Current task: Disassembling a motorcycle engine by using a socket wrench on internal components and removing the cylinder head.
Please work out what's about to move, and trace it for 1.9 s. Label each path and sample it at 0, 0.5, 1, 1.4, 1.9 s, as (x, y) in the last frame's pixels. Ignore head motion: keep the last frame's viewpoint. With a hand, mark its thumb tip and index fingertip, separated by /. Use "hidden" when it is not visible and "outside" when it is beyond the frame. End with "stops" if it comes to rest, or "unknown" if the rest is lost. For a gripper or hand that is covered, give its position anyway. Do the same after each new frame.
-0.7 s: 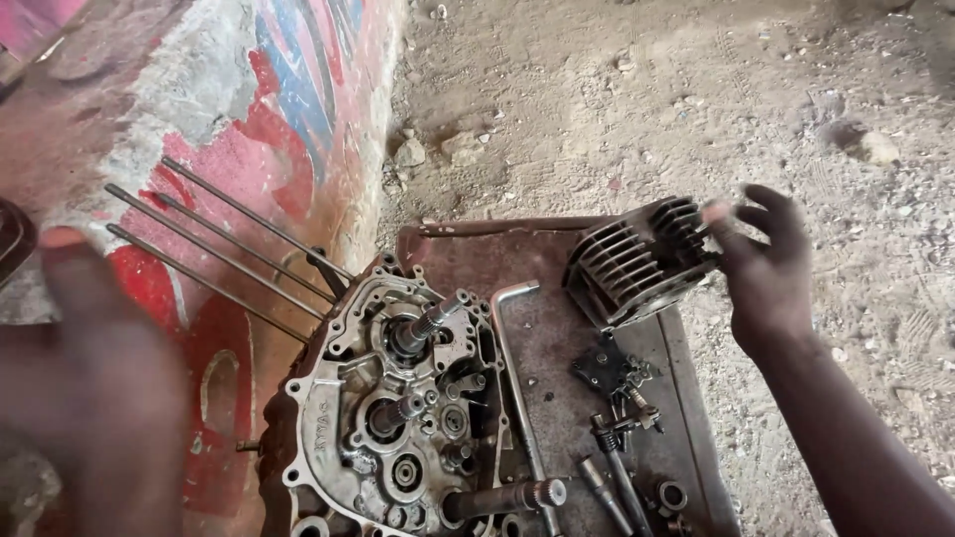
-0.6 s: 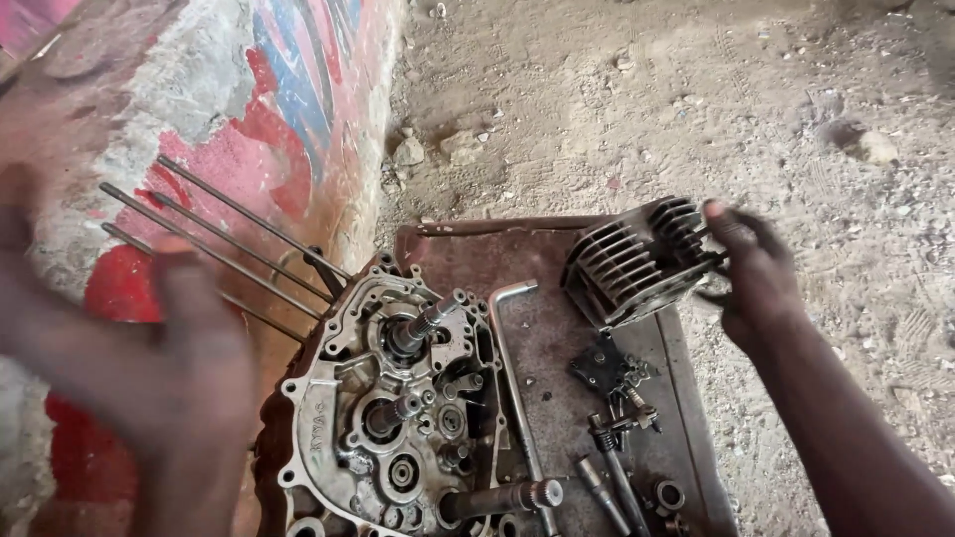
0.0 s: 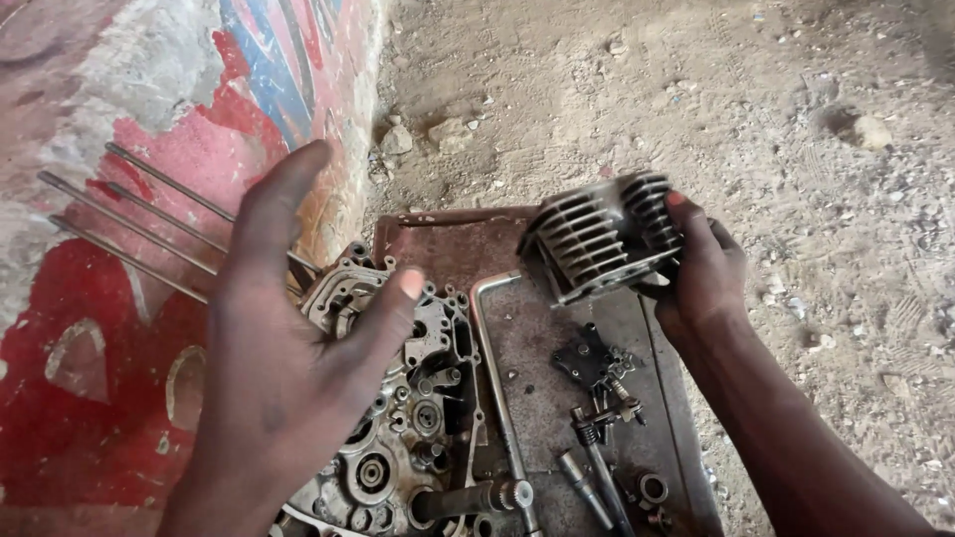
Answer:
finned metal cylinder head: (603, 240) (515, 195) outside outside outside
left hand: (418, 267)/(325, 144) (549, 304)/(422, 112) unknown
right hand: (673, 197)/(667, 219) (758, 165)/(656, 196) (605, 229)/(602, 186) (574, 248)/(564, 228) (557, 272)/(544, 265)

